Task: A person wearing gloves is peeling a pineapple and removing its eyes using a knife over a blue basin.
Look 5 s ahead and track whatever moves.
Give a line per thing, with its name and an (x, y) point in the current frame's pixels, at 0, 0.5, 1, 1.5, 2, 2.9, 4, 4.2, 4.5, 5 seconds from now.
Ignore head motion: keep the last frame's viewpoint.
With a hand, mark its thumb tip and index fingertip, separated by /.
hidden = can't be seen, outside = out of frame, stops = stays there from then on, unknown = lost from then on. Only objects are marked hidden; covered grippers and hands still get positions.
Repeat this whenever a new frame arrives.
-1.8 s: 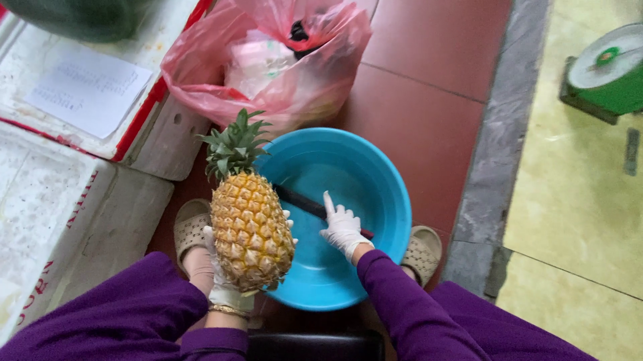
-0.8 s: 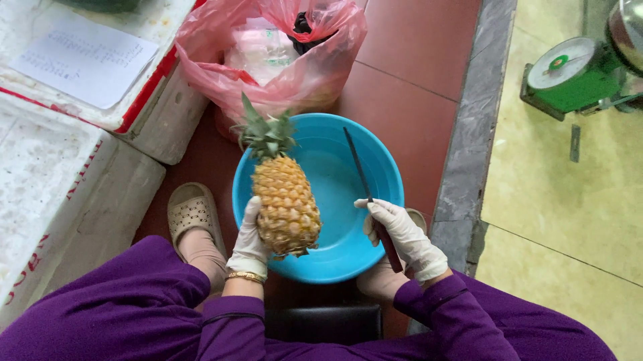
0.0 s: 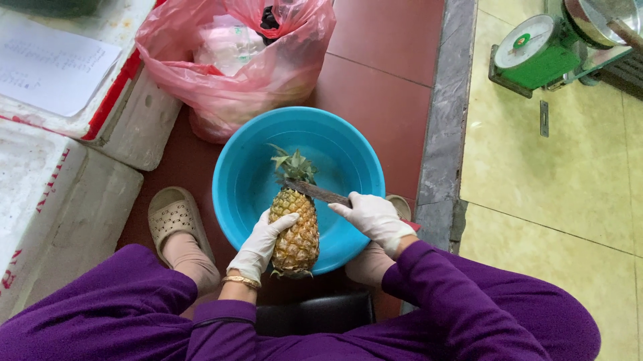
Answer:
pineapple: (294, 231) (301, 235) (289, 230) (302, 232) (299, 216) (295, 229) (290, 235) (301, 236) (296, 226) (293, 217)
knife with dark blade and red handle: (337, 200) (322, 173) (329, 200) (307, 172) (321, 196) (335, 181) (317, 190) (301, 175) (317, 199) (346, 182)
left hand: (308, 214)/(289, 202) (322, 220)/(293, 205) (307, 219)/(270, 200) (318, 228)/(284, 202) (308, 199)/(278, 189) (304, 211)/(296, 199) (308, 221)/(278, 204) (316, 225)/(286, 205) (305, 210)/(275, 199) (268, 196)/(300, 193)
right hand: (331, 204)/(353, 211) (320, 167)/(337, 188) (327, 206)/(352, 214) (307, 175)/(333, 188) (306, 193)/(302, 201) (323, 183)/(350, 191) (304, 192)/(333, 195) (295, 174)/(325, 192) (308, 200)/(315, 216) (351, 191)/(349, 193)

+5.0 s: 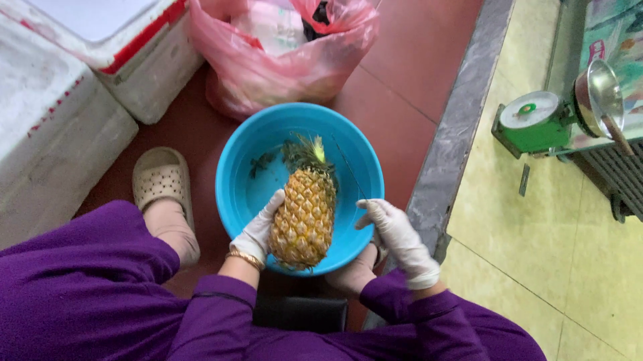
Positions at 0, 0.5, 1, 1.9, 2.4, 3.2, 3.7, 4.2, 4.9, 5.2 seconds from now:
pineapple: (303, 218) (293, 230) (287, 229) (285, 218) (285, 220) (286, 214) (282, 211) (281, 217) (304, 223) (309, 220)
knife with dark blade and red handle: (362, 197) (348, 200) (341, 200) (336, 209) (338, 202) (355, 203) (334, 195) (323, 191) (360, 191) (349, 198)
left hand: (288, 191)/(313, 195) (307, 204)/(303, 200) (313, 211)/(277, 199) (311, 230)/(281, 192) (309, 238)/(289, 193) (306, 231)/(280, 189) (299, 226)/(269, 185) (297, 226)/(266, 188) (315, 241)/(292, 193) (316, 247)/(301, 197)
right hand: (367, 207)/(360, 207) (340, 204)/(365, 216) (336, 199)/(352, 222) (338, 210)/(362, 230) (335, 199)/(358, 228) (348, 200)/(365, 229) (331, 191)/(343, 222) (324, 186)/(338, 216) (352, 181)/(348, 193) (326, 202)/(346, 184)

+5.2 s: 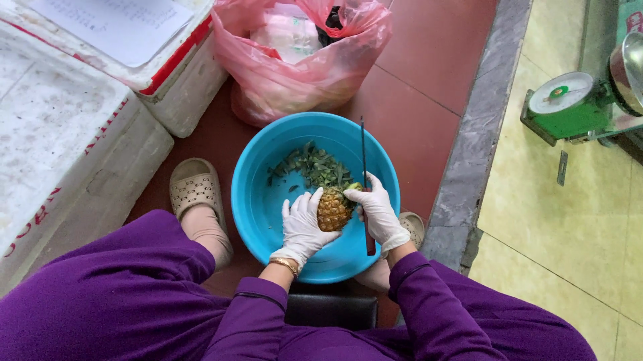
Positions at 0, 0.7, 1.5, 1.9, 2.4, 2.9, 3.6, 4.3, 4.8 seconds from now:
pineapple: (329, 210) (302, 205) (301, 194) (302, 193) (309, 184) (316, 185) (313, 189) (312, 186) (306, 188)
knife with dark blade and red handle: (366, 186) (366, 188) (367, 190) (336, 207) (333, 211) (341, 183) (335, 191) (337, 202) (327, 187)
left hand: (338, 236)/(320, 188) (300, 203)/(302, 223) (304, 217)/(282, 202) (301, 219)/(267, 190) (307, 208)/(279, 179) (309, 210)/(289, 178) (306, 209)/(290, 178) (303, 209)/(287, 179) (296, 215)/(280, 181)
right hand: (343, 190)/(363, 173) (326, 205)/(336, 189) (373, 193)/(360, 208) (340, 209)/(347, 226) (334, 214)/(347, 227) (341, 182)/(344, 208) (338, 181)/(341, 209) (336, 200)/(346, 222) (330, 186)/(337, 209)

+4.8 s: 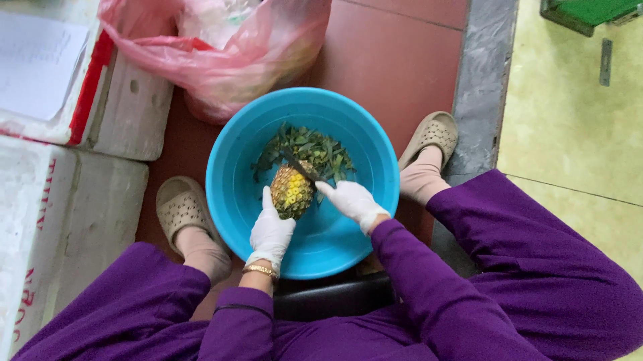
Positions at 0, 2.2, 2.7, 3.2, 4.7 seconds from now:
pineapple: (292, 189) hidden hidden (285, 185) (296, 171)
knife with dark blade and red handle: (315, 179) hidden hidden hidden (335, 192)

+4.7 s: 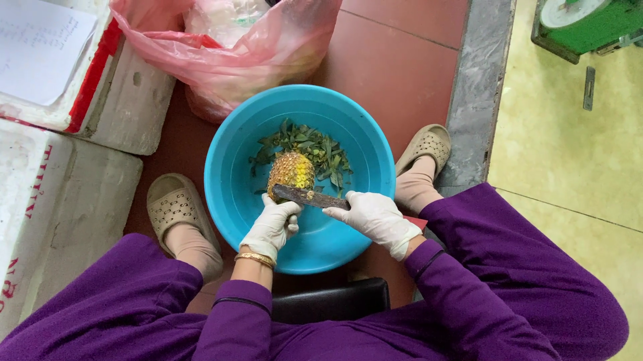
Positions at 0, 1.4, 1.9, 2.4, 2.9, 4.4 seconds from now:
pineapple: (290, 178) (291, 182) (291, 182) (291, 185) (295, 191) (297, 180)
knife with dark blade and red handle: (330, 202) (321, 176) (313, 179) (314, 170) (311, 161) (325, 191)
left hand: (301, 211)/(265, 197) (299, 211)/(269, 197) (301, 212)/(271, 195) (299, 217)/(270, 196) (299, 225)/(271, 200) (302, 212)/(271, 183)
right hand: (329, 210)/(353, 208) (324, 184)/(343, 197) (304, 180)/(328, 191) (304, 170)/(327, 184) (303, 164)/(327, 184) (318, 195)/(341, 203)

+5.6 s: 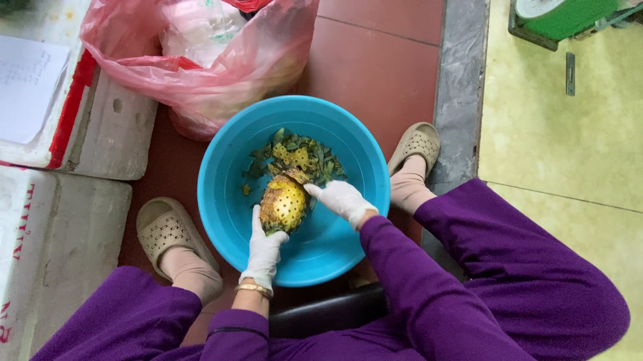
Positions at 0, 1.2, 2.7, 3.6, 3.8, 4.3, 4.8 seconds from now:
pineapple: (283, 203) (287, 188) (288, 191) (289, 189) (287, 193) (288, 196) (286, 199)
knife with dark blade and red handle: (305, 183) (333, 219) (316, 186) (321, 197) (310, 181) (314, 172) (322, 185)
left hand: (282, 235)/(256, 206) (298, 213)/(263, 197) (292, 218)/(262, 197) (292, 217)/(263, 194) (291, 219)/(261, 196) (288, 230)/(261, 199) (289, 230)/(260, 201)
right hand: (303, 185)/(326, 199) (327, 227)/(354, 227) (317, 189)/(342, 200) (317, 200)/(339, 209) (301, 182)/(325, 191) (307, 172)/(331, 191) (318, 189)/(340, 202)

